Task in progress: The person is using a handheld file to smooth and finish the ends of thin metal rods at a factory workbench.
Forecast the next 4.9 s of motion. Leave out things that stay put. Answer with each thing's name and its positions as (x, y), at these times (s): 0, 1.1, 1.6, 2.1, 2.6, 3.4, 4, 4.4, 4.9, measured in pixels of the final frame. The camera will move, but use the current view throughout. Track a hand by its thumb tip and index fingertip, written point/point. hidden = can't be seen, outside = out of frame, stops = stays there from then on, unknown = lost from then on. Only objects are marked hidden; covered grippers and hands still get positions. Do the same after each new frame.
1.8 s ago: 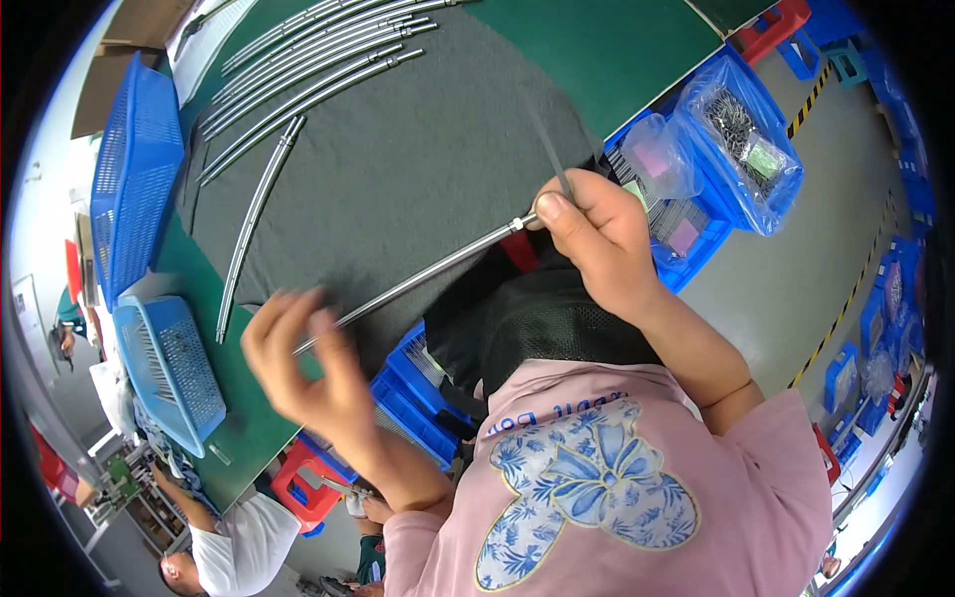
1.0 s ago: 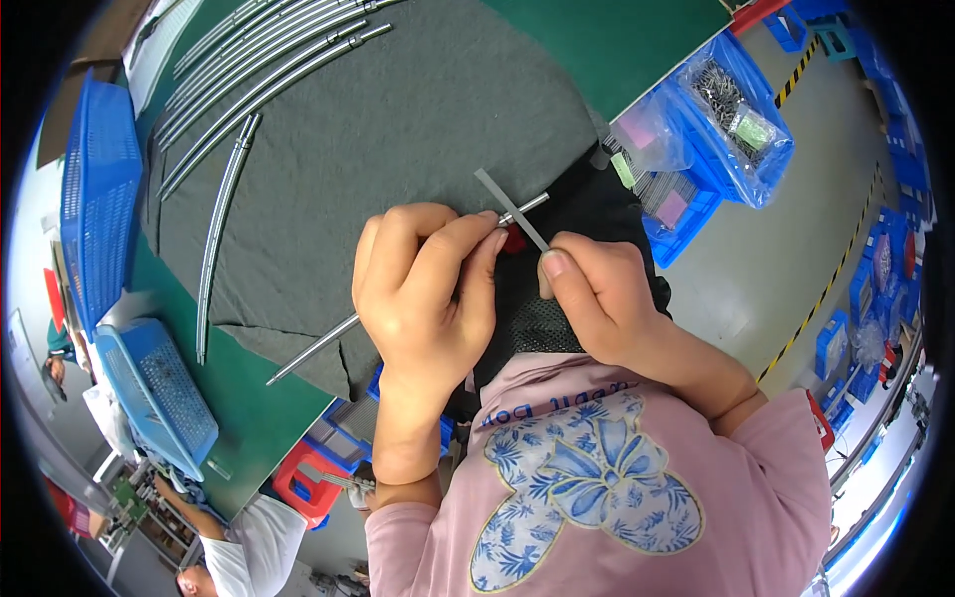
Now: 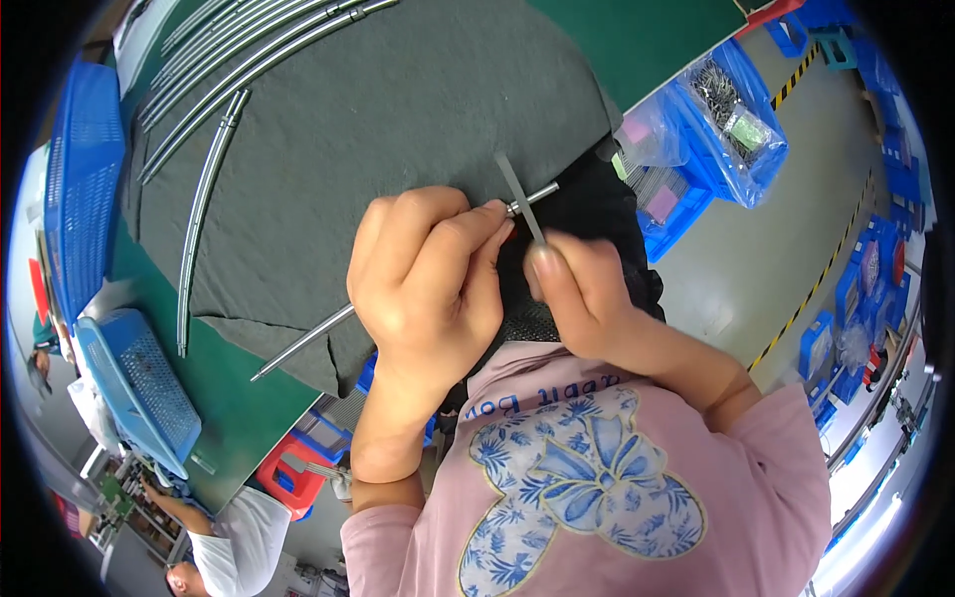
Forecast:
flat metal hand file: (528, 213) (507, 172) (535, 224) (538, 233) (507, 187) (526, 218) (662, 135) (564, 153) (696, 157)
right hand: (526, 256)/(528, 269) (517, 243)/(521, 263) (528, 262)/(532, 275) (533, 266)/(536, 286) (541, 251)/(556, 292) (520, 251)/(524, 260) (607, 153)/(610, 146) (500, 195)/(531, 195) (607, 180)/(629, 195)

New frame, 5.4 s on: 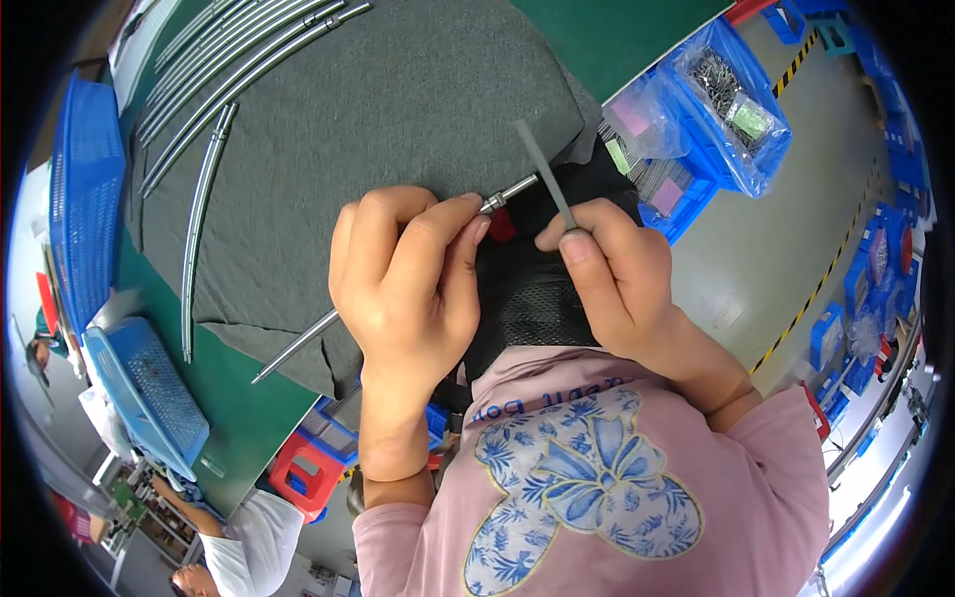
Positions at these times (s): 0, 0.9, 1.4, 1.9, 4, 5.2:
flat metal hand file: (552, 187) (568, 151) (524, 215) (504, 195) (512, 170) (517, 186)
right hand: (563, 239)/(553, 232) (525, 206)/(546, 179) (548, 244)/(544, 259) (520, 242)/(522, 255) (523, 233)/(526, 235) (525, 252)/(531, 252)

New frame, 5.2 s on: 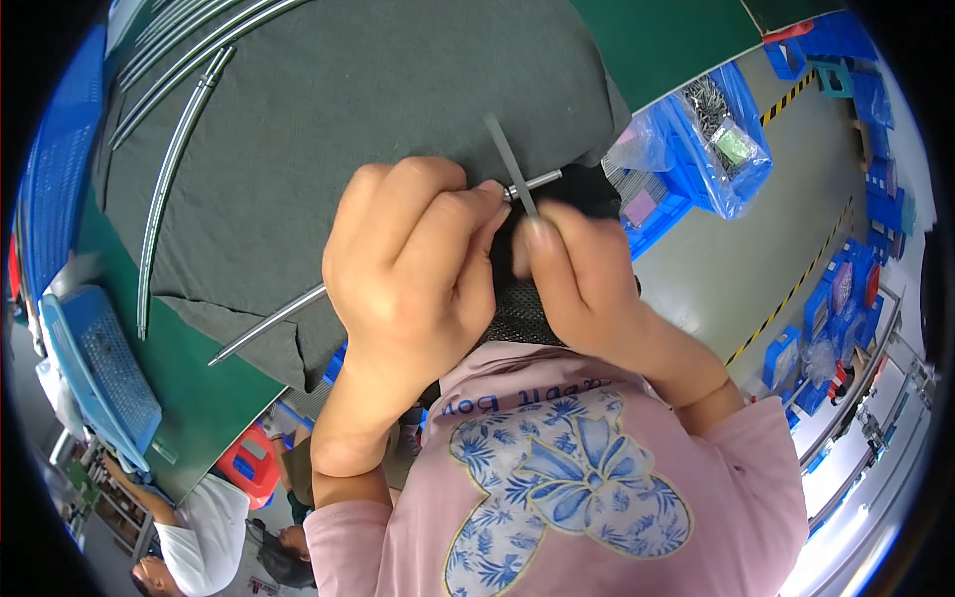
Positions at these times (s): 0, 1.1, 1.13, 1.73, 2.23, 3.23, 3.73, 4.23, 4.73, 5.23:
flat metal hand file: (519, 179) (641, 144) (601, 158) (624, 167) (544, 205) (542, 214) (521, 176) (513, 168) (520, 183) (633, 140)
left hand: (482, 214)/(486, 199) (473, 201)/(467, 193) (472, 199)/(467, 193) (480, 198)/(480, 187) (482, 195)/(485, 187) (481, 197)/(483, 191) (478, 196)/(483, 188) (477, 197)/(483, 190) (474, 197)/(479, 189) (472, 194)/(473, 187)
right hand: (520, 248)/(523, 248) (561, 179)/(572, 183) (524, 183)/(543, 187) (630, 236)/(636, 167) (583, 269)/(552, 207) (581, 282)/(548, 210) (552, 264)/(525, 189) (563, 256)/(529, 184) (565, 258)/(528, 190) (584, 163)/(609, 130)

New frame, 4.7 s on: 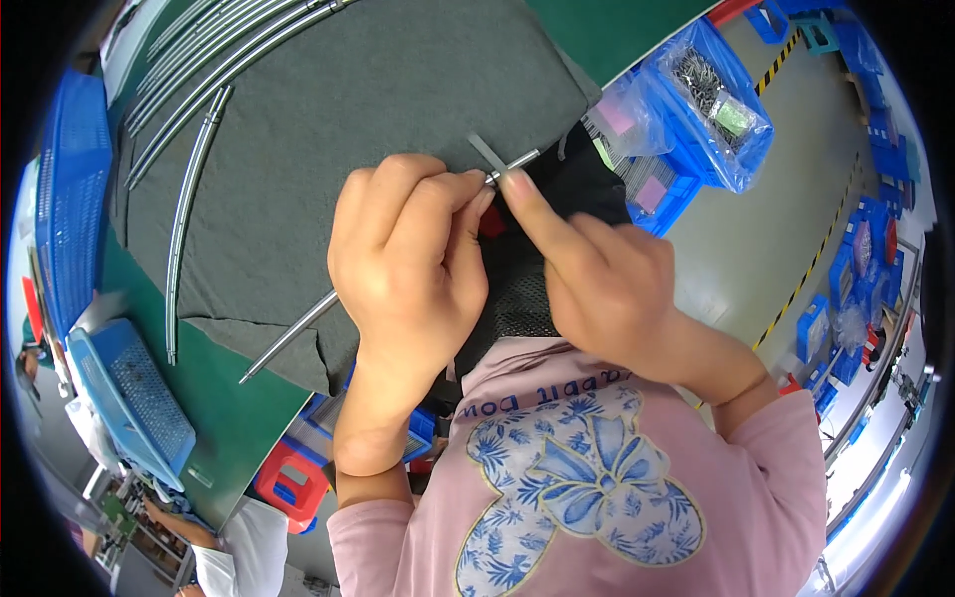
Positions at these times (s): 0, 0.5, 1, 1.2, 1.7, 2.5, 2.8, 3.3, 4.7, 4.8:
flat metal hand file: (512, 178) (617, 120) (533, 121) (662, 86) (602, 29) outside outside (652, 20) outside outside
thin steel rod with collar: (386, 258) (385, 256) (391, 251) (382, 256) (354, 280) (242, 91) (233, 94) (229, 102) (235, 113) (234, 115)
dark grey cloth: (346, 149) (346, 151) (338, 151) (351, 143) (314, 152) stops
left hand: (468, 196)/(469, 186) (466, 193)/(464, 186) (466, 193)/(463, 186) (472, 193)/(470, 186) (447, 214)/(432, 206) (276, 93)/(261, 84) (247, 144)/(233, 147) (271, 153)/(197, 133) (299, 160)/(216, 129) (300, 162)/(213, 130)
right hand: (568, 245)/(518, 182) (573, 150)/(593, 115) (503, 153)/(535, 161) (602, 114)/(623, 104) (565, 25)/(567, 18) (568, 24)/(574, 17) (561, 20)/(566, 9) (609, 18)/(609, 9) unknown

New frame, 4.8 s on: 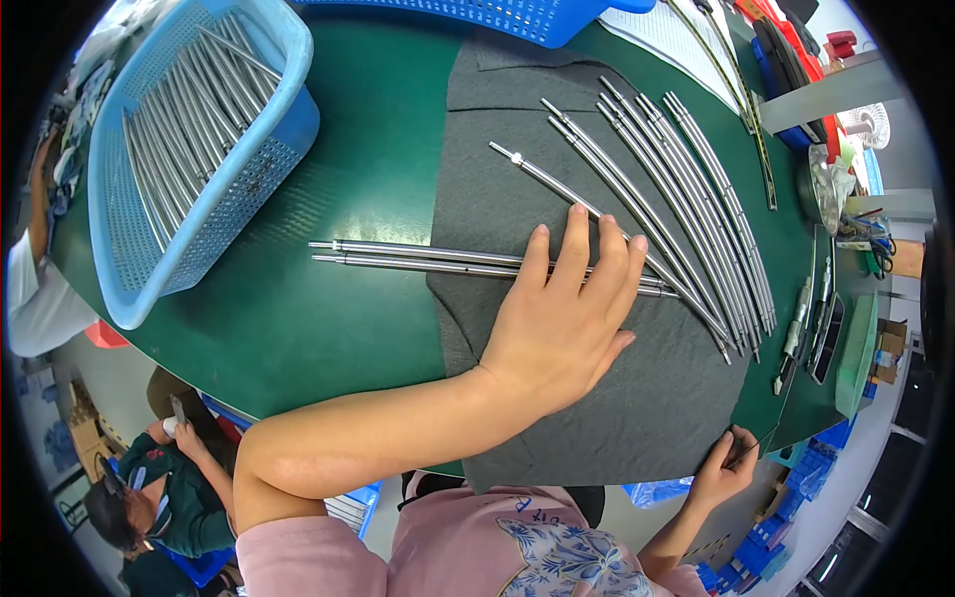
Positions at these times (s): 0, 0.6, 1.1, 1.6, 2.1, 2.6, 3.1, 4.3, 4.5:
flat metal hand file: (758, 442) (762, 441) (730, 443) (726, 421) (722, 418) (720, 425) (725, 421) hidden hidden
thin steel rod with collar: (630, 239) (634, 239) (650, 249) (671, 255) stops
thin steel rod with collar: (504, 273) (504, 273) (504, 273) (504, 273) (532, 258) (521, 273) (564, 411) hidden hidden
left hand: (613, 334)/(635, 245) (614, 332)/(636, 244) (615, 330)/(636, 243) (642, 283)/(663, 197) (571, 281)/(589, 274) (568, 279)/(577, 274) (596, 433)/(613, 425) unknown
right hand: (730, 433)/(734, 429) (731, 432)/(735, 428) (722, 429)/(729, 425) (712, 422)/(722, 422) (711, 424)/(719, 425) (708, 427)/(716, 430) (717, 409)/(725, 408) (767, 418)/(764, 430) (768, 419)/(764, 432)

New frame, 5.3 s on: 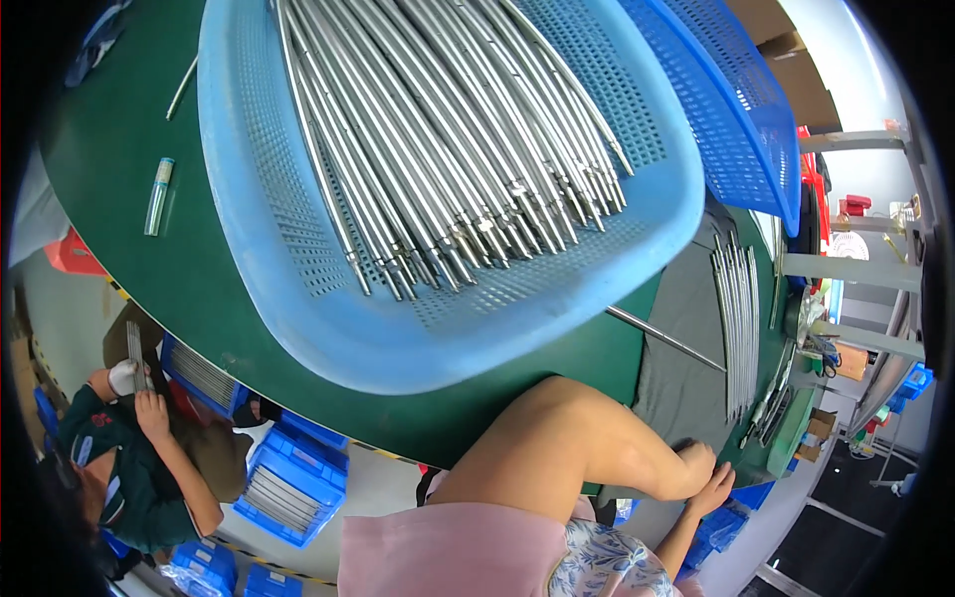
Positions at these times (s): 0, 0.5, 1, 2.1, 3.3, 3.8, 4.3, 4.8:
flat metal hand file: hidden hidden (670, 475) (656, 481) (658, 464) (647, 479) (647, 486) (662, 465)
thin steel rod with collar: hidden (633, 422) (642, 465) (642, 471) stops
right hand: (726, 466)/(716, 473) (705, 470)/(709, 461) (660, 495)/(644, 497) (650, 500)/(636, 504) (648, 488)/(634, 495) (643, 495)/(629, 503) (644, 499)/(629, 509) (650, 489)/(636, 495)

